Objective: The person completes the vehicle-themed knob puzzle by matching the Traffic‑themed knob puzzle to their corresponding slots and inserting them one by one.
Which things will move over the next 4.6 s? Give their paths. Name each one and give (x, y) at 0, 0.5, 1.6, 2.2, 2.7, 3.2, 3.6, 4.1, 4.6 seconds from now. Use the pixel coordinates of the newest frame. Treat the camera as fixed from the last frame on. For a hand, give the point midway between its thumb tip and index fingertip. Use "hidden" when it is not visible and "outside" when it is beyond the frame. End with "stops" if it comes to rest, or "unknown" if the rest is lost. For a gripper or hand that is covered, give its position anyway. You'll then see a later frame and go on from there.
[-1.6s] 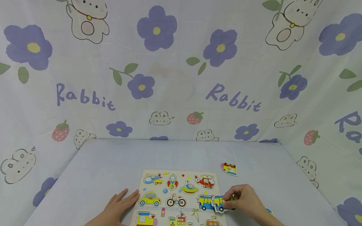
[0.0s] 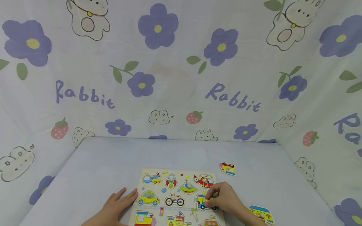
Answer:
right hand: (206, 193) (206, 193) (206, 192) (206, 193) (206, 191) (227, 164) stops

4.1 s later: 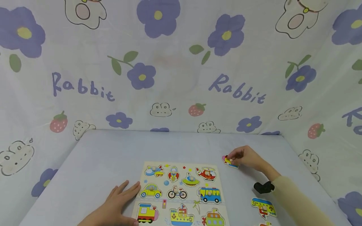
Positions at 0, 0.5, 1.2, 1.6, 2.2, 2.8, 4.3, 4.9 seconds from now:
yellow and red train puzzle piece: (230, 161) (230, 161) (229, 162) (224, 161) (220, 164) (194, 178) (157, 209) (152, 211)
right hand: (228, 156) (228, 157) (227, 156) (223, 155) (221, 158) (197, 169) (162, 197) (160, 199)

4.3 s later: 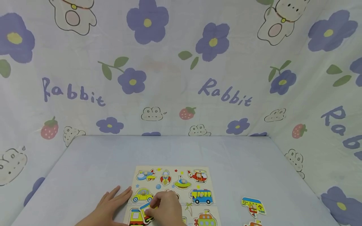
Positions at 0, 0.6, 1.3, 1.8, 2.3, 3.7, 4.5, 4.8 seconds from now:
yellow and red train puzzle piece: (149, 212) (144, 214) (142, 213) (138, 216) (137, 217) (136, 216) (137, 216) (140, 217)
right hand: (154, 200) (152, 203) (149, 201) (145, 205) (145, 207) (145, 207) (145, 207) (174, 191)

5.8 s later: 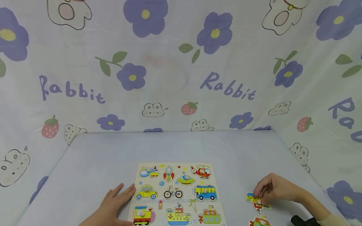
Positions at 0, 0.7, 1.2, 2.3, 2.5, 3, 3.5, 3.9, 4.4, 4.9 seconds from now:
yellow and blue ship puzzle piece: (258, 202) (257, 201) (252, 196) (223, 179) (209, 187) (183, 212) (180, 214) (178, 216) stops
right hand: (255, 191) (255, 192) (248, 189) (221, 171) (210, 177) (186, 198) (182, 200) (180, 204) stops

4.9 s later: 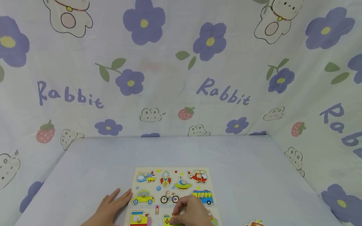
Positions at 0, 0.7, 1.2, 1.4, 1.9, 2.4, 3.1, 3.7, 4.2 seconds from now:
green submarine puzzle piece: (256, 224) (256, 224) (256, 224) (256, 224) (256, 224) (256, 224) (256, 224) (253, 223) (234, 203)
right hand: (177, 208) (176, 208) (176, 208) (176, 208) (189, 205) (248, 203) (255, 212) (253, 211) (232, 191)

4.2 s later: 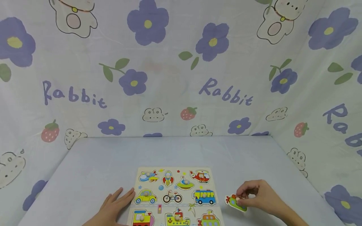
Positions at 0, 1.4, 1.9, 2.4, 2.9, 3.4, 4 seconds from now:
green submarine puzzle piece: (236, 202) (208, 219) (208, 219) (207, 219) stops
right hand: (235, 191) (211, 206) (212, 207) (209, 206) stops

